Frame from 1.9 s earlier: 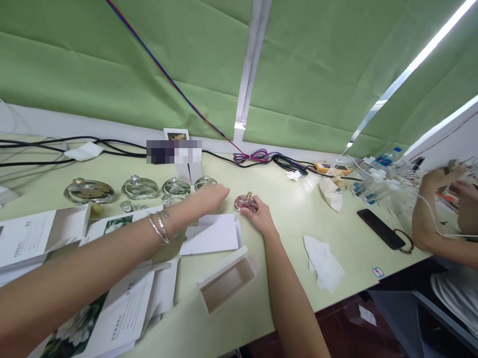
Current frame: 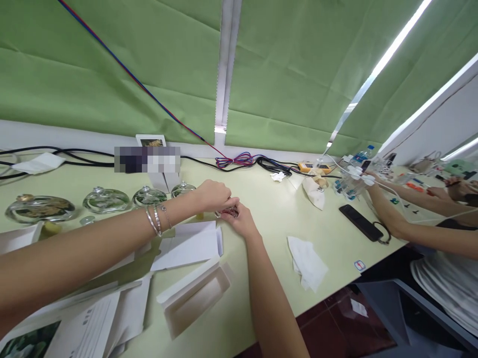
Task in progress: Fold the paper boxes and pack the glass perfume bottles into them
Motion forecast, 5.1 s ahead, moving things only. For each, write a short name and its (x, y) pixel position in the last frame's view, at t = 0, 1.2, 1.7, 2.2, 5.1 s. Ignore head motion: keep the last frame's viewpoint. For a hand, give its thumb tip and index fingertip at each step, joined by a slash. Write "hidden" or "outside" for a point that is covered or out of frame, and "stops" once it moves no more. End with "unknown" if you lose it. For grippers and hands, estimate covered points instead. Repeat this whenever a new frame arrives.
pink glass perfume bottle: (228, 210) (225, 210) (229, 208) (228, 208) (198, 197)
white perfume box with pink flower print: (196, 298) (196, 298) (196, 298) (196, 298) (206, 351)
left hand: (230, 204)/(228, 196) (235, 202)/(232, 199) (217, 192)/(216, 185) (220, 204)/(220, 198) outside/(196, 296)

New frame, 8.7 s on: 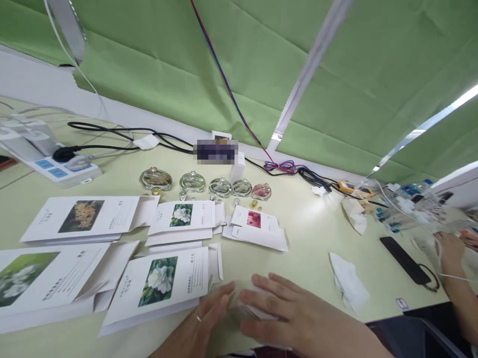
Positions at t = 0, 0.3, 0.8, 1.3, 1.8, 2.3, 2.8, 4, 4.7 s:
pink glass perfume bottle: hidden hidden hidden hidden hidden (259, 303) hidden (257, 289) (264, 296)
white perfume box with pink flower print: (250, 310) (271, 311) (270, 295) (272, 288) (279, 296) (279, 314) (279, 331) (316, 233) (313, 236)
gold perfume bottle cap: hidden hidden hidden hidden hidden (264, 301) hidden (247, 286) (262, 285)
left hand: (225, 348)/(235, 298) (243, 315)/(243, 286) (240, 298)/(242, 284) (253, 304)/(257, 271) (231, 285)/(250, 279) (239, 316)/(257, 335) (247, 320)/(260, 316) (250, 292)/(255, 283) (263, 289)/(265, 269)
right hand: (273, 338)/(238, 328) (280, 343)/(307, 305) (278, 306)/(285, 292) (268, 308)/(271, 276) (297, 303)/(287, 297) (262, 305)/(259, 280) (271, 326)/(256, 283) (305, 245)/(315, 235) (255, 301)/(258, 295)

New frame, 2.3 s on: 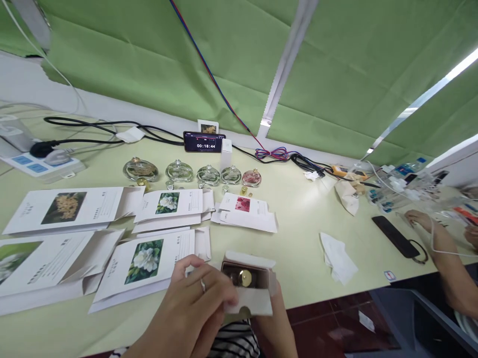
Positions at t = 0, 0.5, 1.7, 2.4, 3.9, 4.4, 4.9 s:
pink glass perfume bottle: (240, 279) hidden (241, 268) (250, 275) (268, 282) (267, 284) (266, 296)
white perfume box with pink flower print: (247, 283) (251, 301) (300, 213) (293, 215) stops
gold perfume bottle cap: (245, 277) hidden (230, 266) (234, 259) hidden hidden (233, 263)
small gold bottle fitting: hidden hidden hidden hidden (314, 183) (281, 189) (261, 192)
left hand: (215, 290)/(233, 306) (233, 297)/(246, 293) (233, 271)/(239, 263) (233, 262)/(241, 246) (262, 285)/(265, 275) (270, 290)/(265, 273) (260, 302)/(268, 283)
right hand: (246, 283)/(245, 261) (253, 300)/(241, 263) (293, 227)/(304, 218) (241, 280)/(245, 274) (283, 192)/(284, 181) (251, 194)/(253, 187) (239, 269)/(228, 263)

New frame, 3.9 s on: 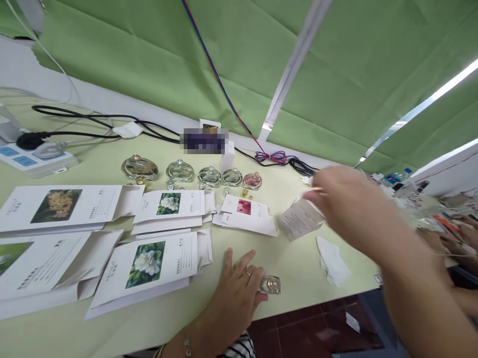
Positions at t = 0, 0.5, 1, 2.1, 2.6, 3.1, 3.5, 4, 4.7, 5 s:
pink glass perfume bottle: (270, 284) (270, 285) (270, 298) (269, 299) (266, 297) (268, 295) (267, 294) (268, 294) (267, 291) (271, 296)
gold perfume bottle cap: hidden hidden (237, 265) (279, 174) (280, 184) (276, 196) stops
small gold bottle fitting: (317, 189) (283, 193) (262, 195) (262, 195) (262, 195) (262, 195) hidden hidden hidden hidden
left hand: (264, 288)/(266, 278) (272, 293)/(267, 276) (263, 305)/(271, 286) (260, 303)/(268, 287) (263, 315)/(266, 285) (263, 302)/(266, 282) (262, 313)/(266, 282) (263, 307)/(267, 284) (262, 295)/(268, 279) (261, 296)/(267, 286)
right hand: (289, 197)/(290, 186) (252, 197)/(255, 189) (241, 271)/(229, 266) (273, 182)/(273, 178) (271, 189)/(272, 185) (267, 198)/(267, 192) (260, 198)/(260, 192) (263, 197)/(263, 191) (293, 228)/(290, 217) (261, 308)/(257, 278)

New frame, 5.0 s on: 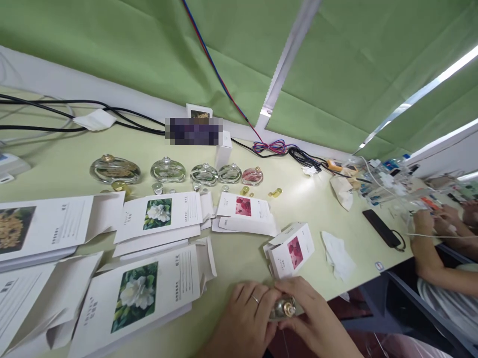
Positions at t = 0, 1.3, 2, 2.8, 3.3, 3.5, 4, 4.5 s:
pink glass perfume bottle: (285, 308) (272, 179) stops
white perfume box with pink flower print: (290, 251) (290, 251) (261, 276) (263, 312) (309, 263) (302, 264) (302, 264) (305, 253)
plain white cardboard box liner: hidden hidden (259, 263) (266, 325) (280, 347) (263, 302) (247, 285) (252, 271)
left hand: (275, 312)/(280, 297) (257, 309)/(279, 286) (254, 289)/(234, 260) (241, 334)/(258, 337) (243, 324)/(230, 323) (240, 293)/(239, 292) (269, 319)/(266, 287) (276, 296)/(271, 265)
right hand: (274, 321)/(267, 289) (302, 252)/(292, 215) (270, 295)/(266, 253) (274, 311)/(291, 301) (321, 265)/(326, 250) (329, 274)/(334, 259) (277, 311)/(264, 309) (291, 262)/(294, 251)

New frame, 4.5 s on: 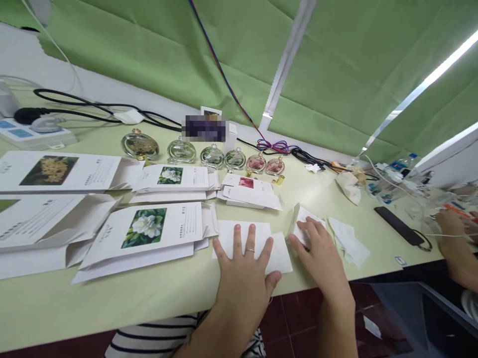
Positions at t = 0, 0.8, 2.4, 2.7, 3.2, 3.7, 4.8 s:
white perfume box with pink flower print: (306, 227) (291, 291) (229, 284) (231, 284) (234, 273) (233, 282) (289, 251)
plain white cardboard box liner: (252, 247) (236, 233) stops
left hand: (277, 270)/(271, 239) (252, 317)/(224, 238) (213, 301)/(182, 323) (218, 304)/(188, 307) (223, 323)/(228, 294) (209, 292)/(189, 253) (230, 308)/(226, 255)
right hand: (291, 233)/(295, 227) (284, 290)/(282, 256) (255, 283)/(244, 264) (252, 282)/(244, 259) (255, 271)/(274, 244) (271, 289)/(263, 253) (294, 271)/(281, 236)

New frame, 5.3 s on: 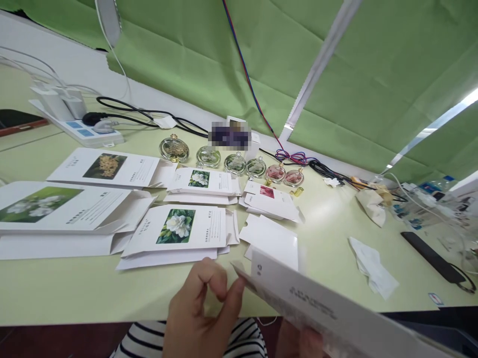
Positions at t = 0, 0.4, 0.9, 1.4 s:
white perfume box with pink flower print: (321, 310) (434, 286) (273, 255) (275, 259)
left hand: (230, 280)/(214, 304) (291, 317)/(278, 264) (264, 295)/(269, 307) (276, 283)/(278, 262)
right hand: (300, 310)/(319, 269) (422, 312)/(404, 281) (267, 293)/(268, 255) (325, 277)/(310, 272)

